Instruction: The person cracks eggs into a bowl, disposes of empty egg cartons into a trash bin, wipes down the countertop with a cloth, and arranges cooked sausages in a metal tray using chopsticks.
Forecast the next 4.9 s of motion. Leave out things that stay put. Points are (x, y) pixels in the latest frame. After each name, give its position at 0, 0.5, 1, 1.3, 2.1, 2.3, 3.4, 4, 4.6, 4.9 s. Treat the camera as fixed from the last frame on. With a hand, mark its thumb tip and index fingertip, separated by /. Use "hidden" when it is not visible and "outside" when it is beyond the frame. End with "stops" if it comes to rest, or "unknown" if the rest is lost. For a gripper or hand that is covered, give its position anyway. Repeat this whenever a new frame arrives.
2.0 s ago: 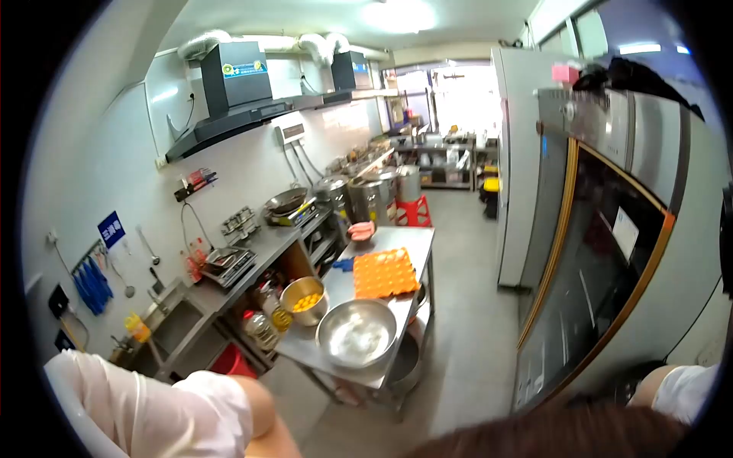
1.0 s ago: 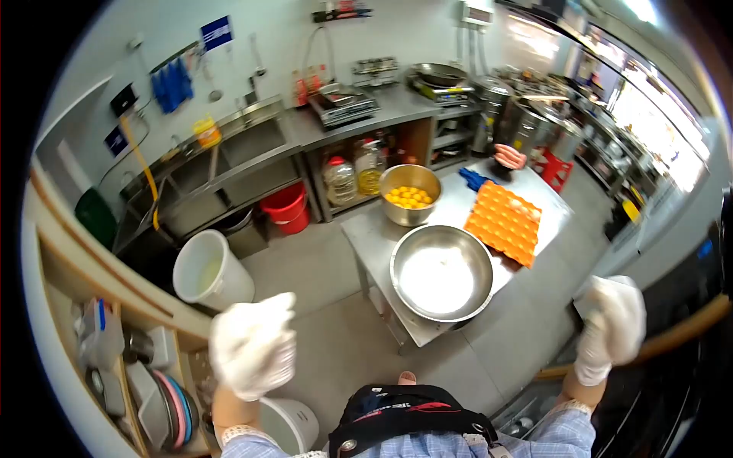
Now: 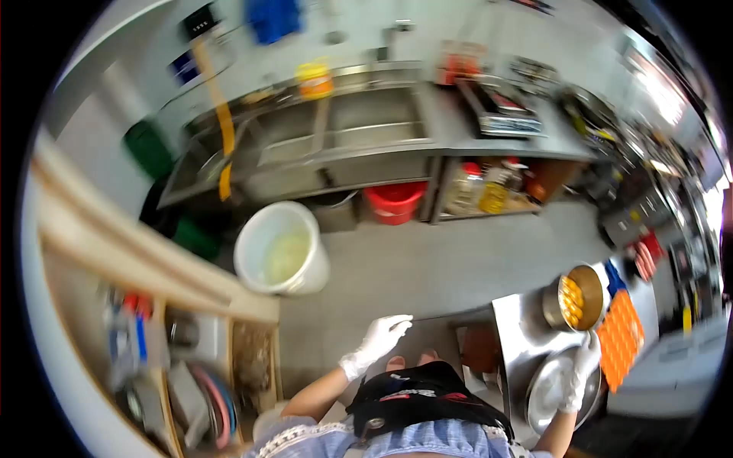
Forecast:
steel bowl of egg yolks: (574, 299) (574, 299) (574, 299) (577, 303) (592, 313) stops
brown egg: hidden (634, 325) (634, 325) (634, 325) (634, 325) (634, 325) (636, 327) (623, 312) (612, 313) (615, 310)
left hand: (407, 325)/(411, 318) (530, 256)/(532, 257) (581, 256)/(575, 265) (591, 259)/(584, 270) (623, 285)/(622, 291) (637, 296)/(637, 302) (648, 303)/(645, 309) (632, 299)/(633, 315) (623, 302)/(622, 313) (626, 297)/(630, 307)
right hand: (588, 334)/(590, 330) (603, 335)/(605, 336) (584, 337)/(586, 341) (572, 324)/(564, 324) (618, 326)/(614, 339) (641, 315)/(641, 328) (639, 321)/(640, 330) (630, 300)/(633, 312) (617, 301)/(623, 313) (621, 301)/(630, 308)

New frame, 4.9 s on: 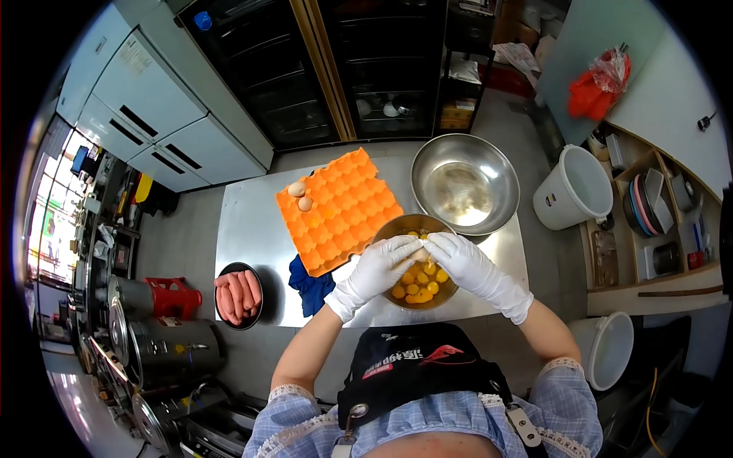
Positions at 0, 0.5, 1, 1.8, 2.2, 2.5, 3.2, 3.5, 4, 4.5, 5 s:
brown egg: (420, 252) (420, 249) (404, 239) (335, 224) stops
brown egg: (297, 189) (297, 189) (297, 189) (294, 189) (298, 183) (317, 196) (403, 247) (416, 256) (422, 253) (426, 253) (431, 253)
left hand: (412, 262)/(421, 242) (410, 257)/(420, 238) (395, 246)/(389, 230) (286, 234)/(283, 228) (277, 231)/(277, 225) (305, 209)/(300, 197) (390, 256)/(392, 233) (404, 267)/(408, 245) (408, 264)/(414, 245) (404, 261)/(411, 242) (399, 264)/(418, 244)
right hand: (442, 260)/(430, 241) (445, 260)/(433, 238) (408, 246)/(400, 228) (297, 189)/(289, 177) (292, 187)/(288, 175) (312, 189)/(312, 185) (402, 250)/(397, 237) (416, 262)/(410, 247) (425, 260)/(417, 244) (432, 267)/(421, 243) (444, 266)/(429, 246)

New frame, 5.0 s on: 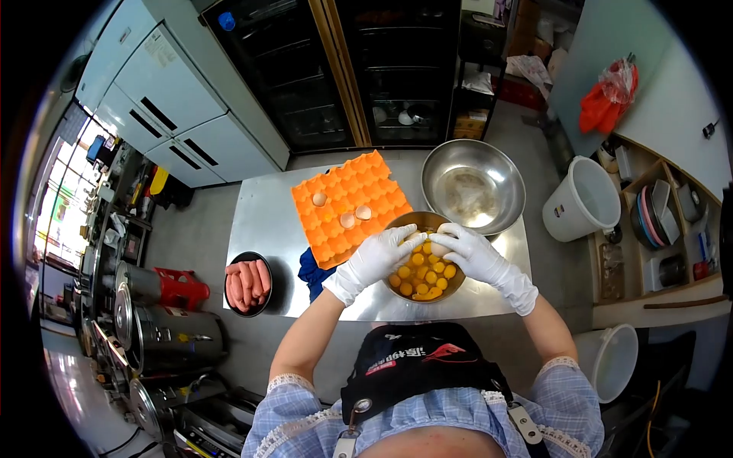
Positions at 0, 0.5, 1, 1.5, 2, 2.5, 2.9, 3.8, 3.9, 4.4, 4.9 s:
brown egg: (436, 246) (444, 249) (401, 240) (360, 211) stops
brown egg: (318, 198) (318, 198) (318, 198) (318, 198) (315, 196) (402, 207) (480, 259) (477, 248) (462, 243) (421, 248) (421, 250)
left hand: (406, 253)/(424, 234) (409, 250)/(427, 234) (393, 236)/(395, 223) (305, 222)/(295, 213) (294, 229)/(288, 221) (349, 229)/(343, 210) (388, 249)/(384, 229) (409, 254)/(408, 229) (426, 256)/(429, 229) (412, 259)/(417, 237) (410, 258)/(419, 241)
right hand: (448, 257)/(434, 237) (453, 258)/(445, 237) (405, 247)/(402, 226) (349, 205)/(344, 190) (319, 201)/(310, 191) (405, 216)/(402, 198) (478, 274)/(481, 251) (476, 261)/(479, 237) (466, 251)/(460, 233) (428, 249)/(418, 239) (423, 249)/(414, 242)

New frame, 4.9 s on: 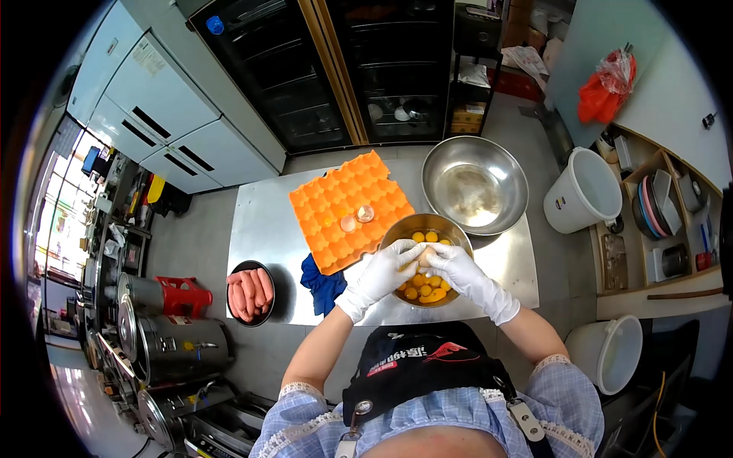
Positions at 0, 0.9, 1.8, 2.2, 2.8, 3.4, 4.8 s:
orange egg tray: (350, 211) (350, 211) (350, 211) (350, 211) (351, 210) (339, 193) (641, 360)
brown egg: (426, 258) (423, 249) (426, 248) (367, 218) (304, 169) stops
left hand: (415, 265)/(423, 246) (411, 257)/(418, 239) (417, 259)/(421, 238) (355, 245)/(339, 220) (310, 231)/(312, 234) (284, 208)/(290, 209) (670, 313)/(661, 317)
right hand: (428, 254)/(418, 247) (440, 256)/(431, 226) (439, 257)/(432, 231) (385, 222)/(376, 215) (409, 184)/(410, 178) (503, 228)/(498, 227) (648, 412)/(647, 397)

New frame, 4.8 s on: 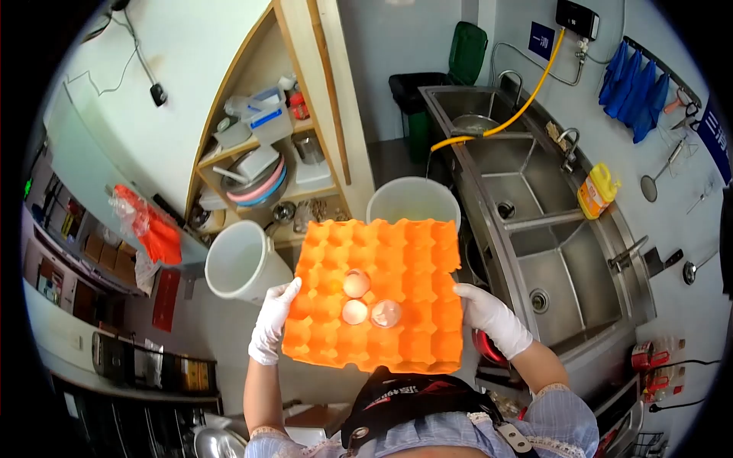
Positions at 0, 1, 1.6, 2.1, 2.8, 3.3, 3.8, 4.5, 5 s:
orange egg tray: (376, 295) (474, 77) (446, 48) (430, 54) (436, 52) (418, 72) (419, 77) (453, 56) (446, 61)
left hand: (297, 279)/(309, 285) (365, 79)/(363, 67) (356, 84)/(355, 73) (355, 84)/(353, 72) (353, 84)/(354, 72) (353, 84)/(353, 72) (354, 85)/(352, 72) (354, 87)/(354, 74) (367, 84)/(360, 69)
right hand: (455, 286)/(430, 284) (488, 76)/(486, 82) (440, 58)/(448, 55) (435, 68)/(438, 60) (440, 66)/(442, 58) (424, 76)/(423, 74) (426, 78)/(425, 77) (455, 64)/(456, 64) (469, 74)/(464, 73)

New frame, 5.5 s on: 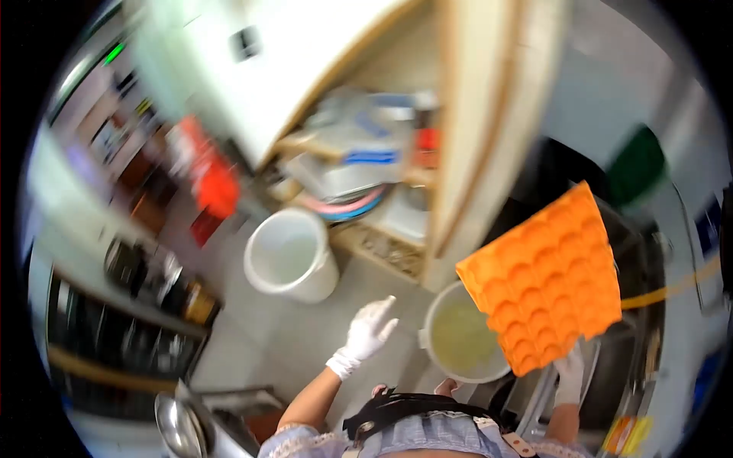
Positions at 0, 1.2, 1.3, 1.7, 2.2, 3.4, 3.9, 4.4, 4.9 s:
orange egg tray: (546, 278) (187, 269) (181, 264) (170, 221) (166, 188) (141, 180) (131, 189) (129, 188) (130, 195)
left hand: (396, 321)/(393, 299) (175, 347)/(176, 349) (175, 340)/(177, 342) (155, 270)/(157, 271) (153, 209)/(155, 210) (133, 196)/(136, 199) (126, 193)/(130, 196) (125, 193)/(127, 194) (127, 199)/(128, 201)
right hand: (570, 347)/(566, 322) (202, 258)/(202, 264) (195, 251)/(195, 257) (178, 213)/(180, 218) (173, 181)/(174, 185) (144, 175)/(145, 178) (134, 186)/(135, 189) stops

